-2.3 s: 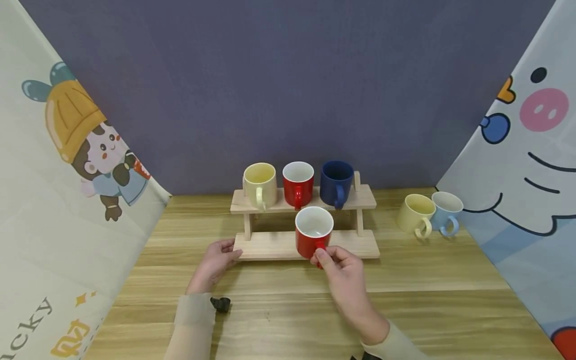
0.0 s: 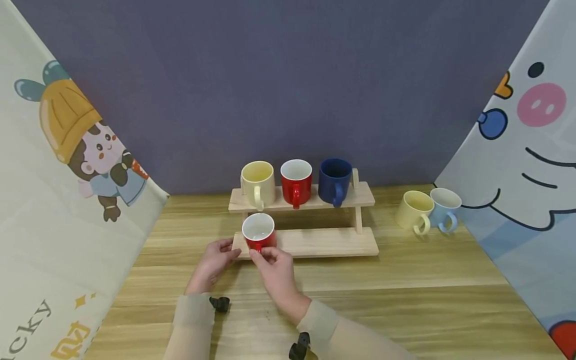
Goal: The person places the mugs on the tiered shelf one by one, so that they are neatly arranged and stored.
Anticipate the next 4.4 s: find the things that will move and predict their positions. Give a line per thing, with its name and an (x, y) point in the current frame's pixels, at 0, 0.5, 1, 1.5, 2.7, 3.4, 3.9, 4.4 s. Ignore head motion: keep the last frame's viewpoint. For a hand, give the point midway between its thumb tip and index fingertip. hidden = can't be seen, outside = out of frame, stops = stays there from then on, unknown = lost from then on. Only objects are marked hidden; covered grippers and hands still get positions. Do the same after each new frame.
right hand: (252, 255) (272, 253) (309, 238) (365, 213) (433, 211) (431, 221) (428, 219) (424, 220)

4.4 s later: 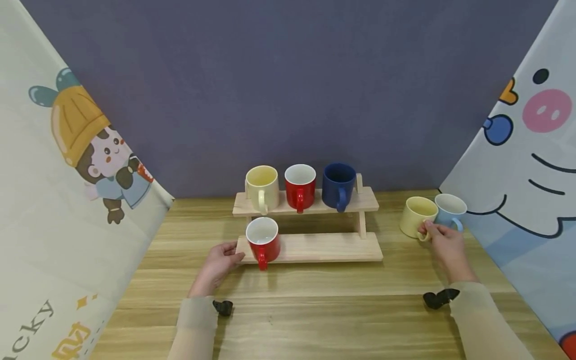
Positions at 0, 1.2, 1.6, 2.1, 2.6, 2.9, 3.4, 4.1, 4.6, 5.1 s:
pale yellow mug: (419, 217) (410, 212) (400, 217) (384, 224) (359, 235) (341, 239) (309, 238) (302, 237) stops
right hand: (429, 225) (417, 224) (408, 230) (390, 240) (364, 252) (345, 257) (312, 256) (302, 253) (298, 253) (304, 255)

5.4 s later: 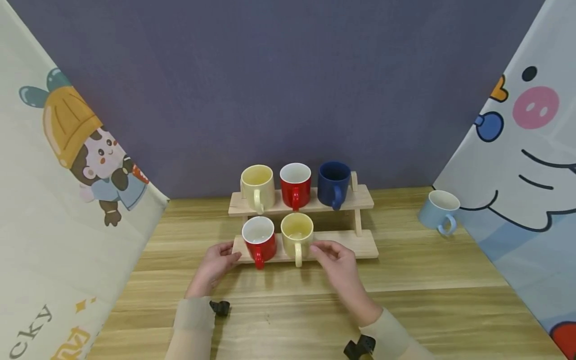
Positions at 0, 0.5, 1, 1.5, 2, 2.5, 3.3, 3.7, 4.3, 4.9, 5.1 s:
light blue mug: (438, 209) (438, 209) (438, 209) (438, 209) (438, 209) (438, 209) (436, 210) (434, 210) (431, 211) (405, 214) (392, 219)
right hand: (314, 248) (352, 231) (398, 216) (441, 204) (477, 205) (467, 214) (454, 220) (444, 221) (440, 222) (415, 232) (402, 238)

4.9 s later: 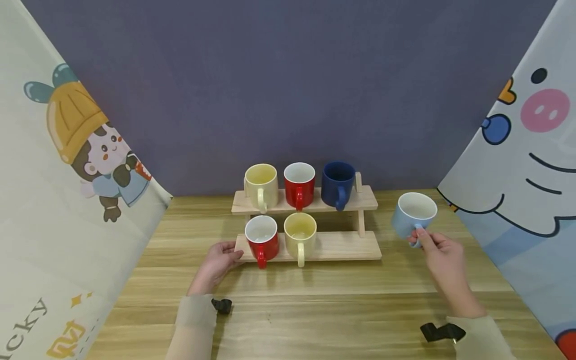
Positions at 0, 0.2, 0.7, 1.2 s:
light blue mug: (414, 216) (400, 221) (373, 233) (348, 235)
right hand: (420, 234) (407, 240) (378, 252) (352, 256)

